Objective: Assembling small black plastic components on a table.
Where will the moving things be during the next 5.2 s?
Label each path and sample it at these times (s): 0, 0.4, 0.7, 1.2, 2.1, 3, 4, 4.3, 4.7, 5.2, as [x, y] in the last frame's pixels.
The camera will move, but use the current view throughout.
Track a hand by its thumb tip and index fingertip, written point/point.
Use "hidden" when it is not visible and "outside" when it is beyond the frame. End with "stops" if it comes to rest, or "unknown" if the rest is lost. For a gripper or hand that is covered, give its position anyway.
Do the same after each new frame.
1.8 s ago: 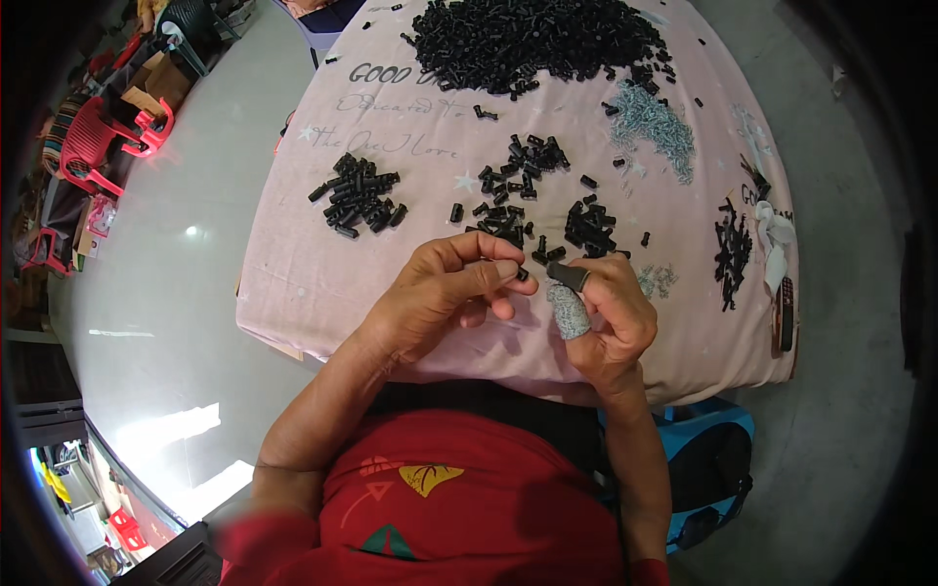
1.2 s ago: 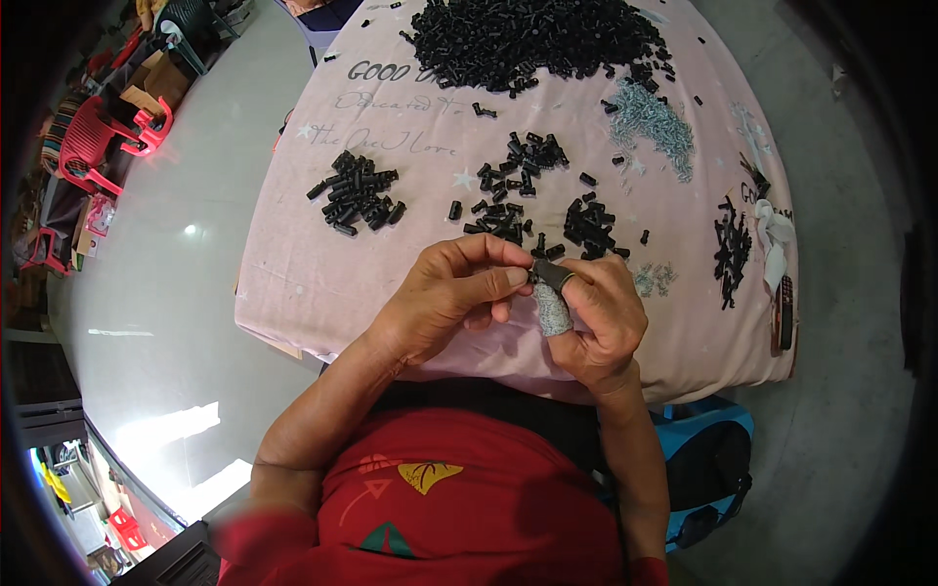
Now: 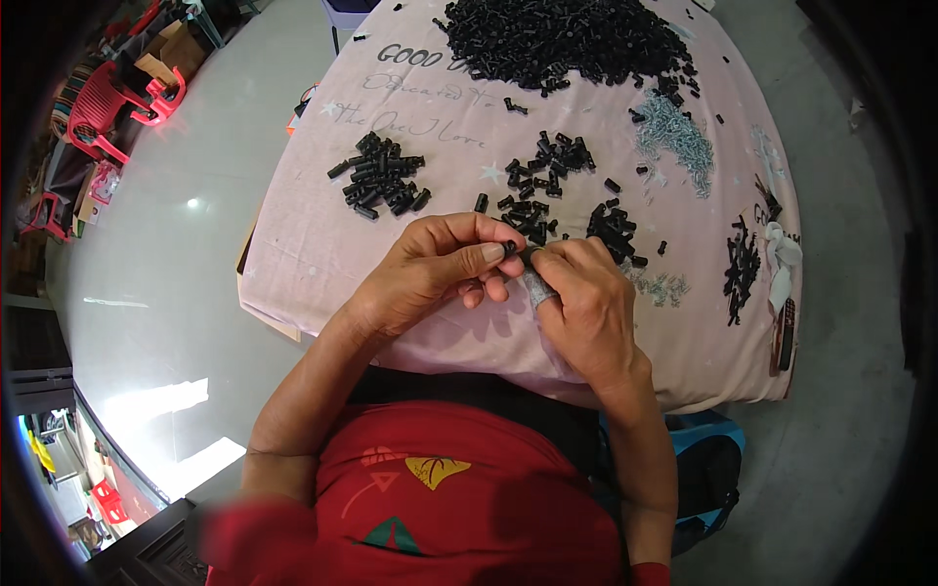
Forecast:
black plastic barrel housing: [509, 249] [518, 258] [531, 281] [535, 280] [547, 296] [551, 283] [555, 308] [555, 307] [557, 308] [560, 320]
black plastic plunger insert: hidden hidden hidden [559, 283] [555, 291] [561, 277] [565, 300] [566, 298] [570, 299] [569, 310]
left hand: [497, 247]/[520, 243] [504, 258]/[522, 255] [518, 284]/[538, 280] [521, 285]/[541, 276] [534, 300]/[545, 290] [535, 286]/[545, 278] [540, 301]/[556, 313] [540, 295]/[554, 313] [540, 292]/[554, 307] [543, 313]/[555, 314]
right hand: [556, 285]/[536, 261] [561, 290]/[562, 264] [557, 297]/[560, 274] [567, 296]/[570, 277] [575, 307]/[574, 284] [564, 305]/[566, 270] [532, 319]/[557, 271] [530, 318]/[559, 270] [540, 318]/[569, 272] [546, 323]/[566, 280]

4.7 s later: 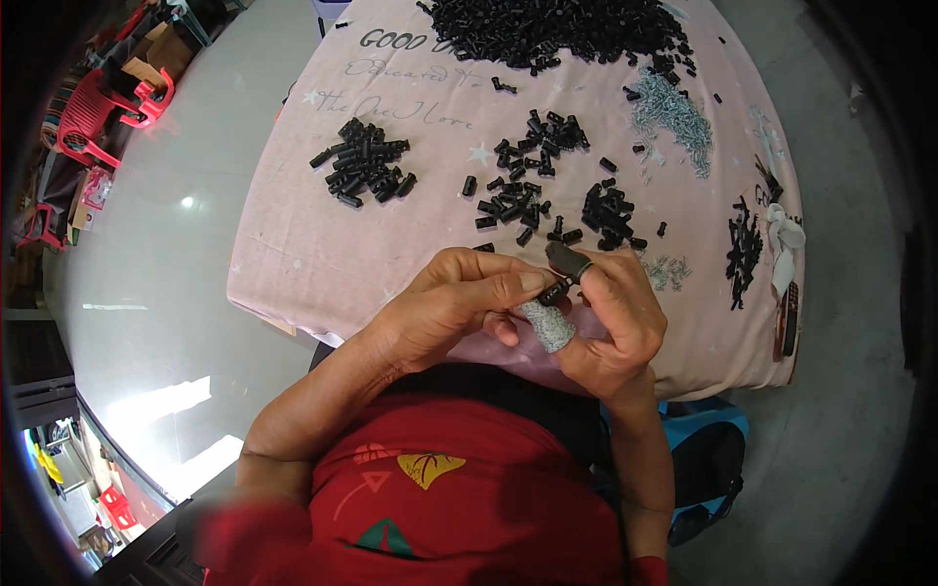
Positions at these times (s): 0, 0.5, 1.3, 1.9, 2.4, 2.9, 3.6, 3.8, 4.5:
black plastic barrel housing: [551, 294] [554, 306] [565, 307] [560, 308] [567, 315] [578, 320] [593, 313] hidden hidden
black plastic plunger insert: [564, 284] [564, 296] [572, 299] [568, 298] [573, 308] [582, 314] [600, 307] hidden hidden
left hand: [532, 278]/[548, 293] [536, 300]/[550, 300] [544, 301]/[559, 307] [539, 296]/[557, 306] [550, 310]/[563, 311] [553, 313]/[574, 324] [544, 298]/[565, 305] [564, 315]/[576, 325] [378, 189]/[376, 164]
right hand: [533, 305]/[562, 256] [540, 311]/[559, 264] [552, 310]/[572, 279] [546, 311]/[570, 277] [546, 325]/[577, 288] [539, 340]/[580, 295] [573, 318]/[593, 280] [561, 318]/[572, 282] [569, 269]/[555, 249]

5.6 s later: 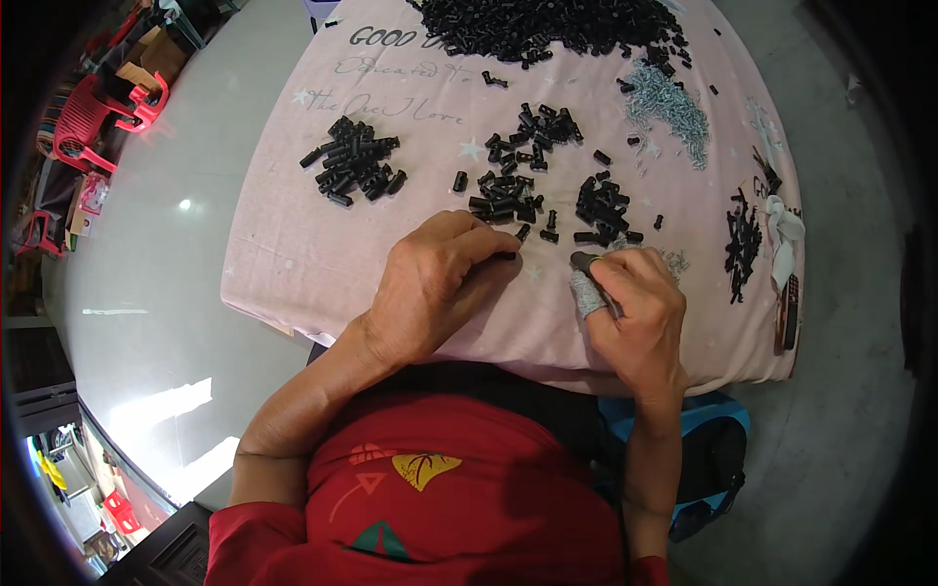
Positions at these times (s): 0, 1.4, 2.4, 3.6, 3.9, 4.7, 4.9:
black plastic barrel housing: hidden hidden hidden hidden [515, 268] [533, 284] [535, 287]
black plastic plunger insert: hidden [564, 268] [560, 278] [564, 269] [565, 267] [545, 282] [546, 287]
left hand: [506, 268]/[509, 247] [527, 287]/[535, 261] [541, 281]/[535, 271] [540, 269]/[530, 273] [503, 264]/[505, 247] [522, 293]/[535, 282] [522, 296]/[534, 286]
right hand: [597, 288]/[594, 266] [593, 295]/[584, 267] [574, 297]/[579, 265] [561, 293]/[572, 274] [574, 283]/[584, 270] [564, 300]/[573, 284] [570, 299]/[576, 282]

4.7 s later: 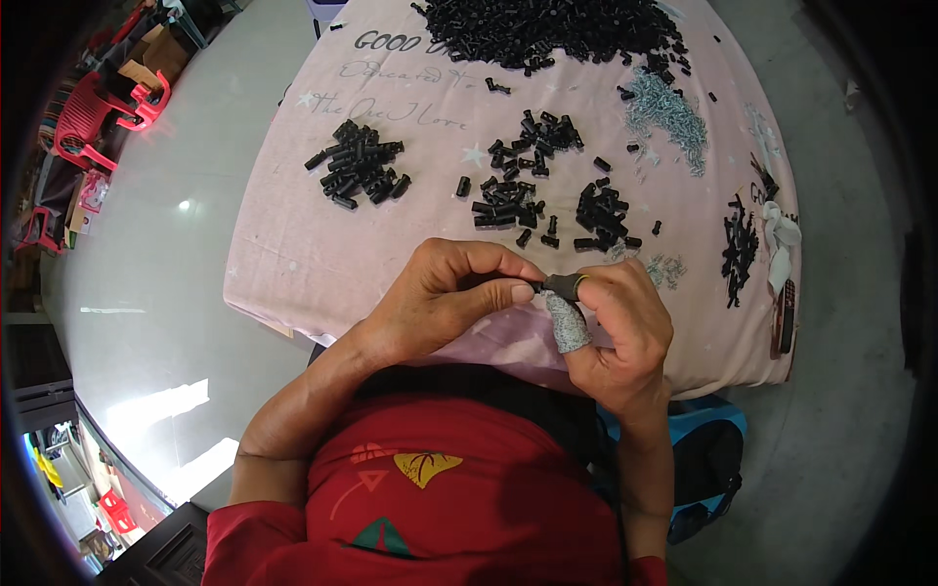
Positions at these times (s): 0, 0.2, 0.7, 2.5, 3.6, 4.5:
black plastic barrel housing: [533, 287] [535, 291] [514, 263] [528, 280] hidden hidden
left hand: [522, 296]/[535, 285] [522, 299]/[534, 289] [512, 284]/[524, 254] [514, 288]/[523, 275] [545, 278]/[544, 260] [535, 314]/[537, 298]
right hand: [564, 303]/[573, 287] [569, 302]/[576, 286] [568, 300]/[571, 284] [558, 292]/[566, 274] [547, 332]/[554, 249] [531, 378]/[539, 248]

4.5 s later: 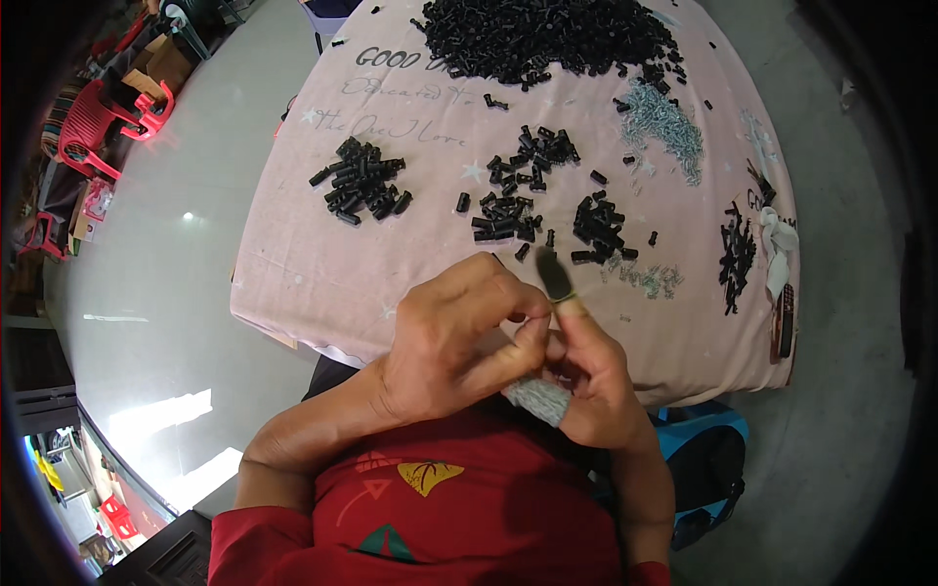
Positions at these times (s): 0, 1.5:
left hand: [533, 325]/[535, 309] [516, 339]/[525, 328]
right hand: [530, 387]/[537, 261] [493, 409]/[511, 298]

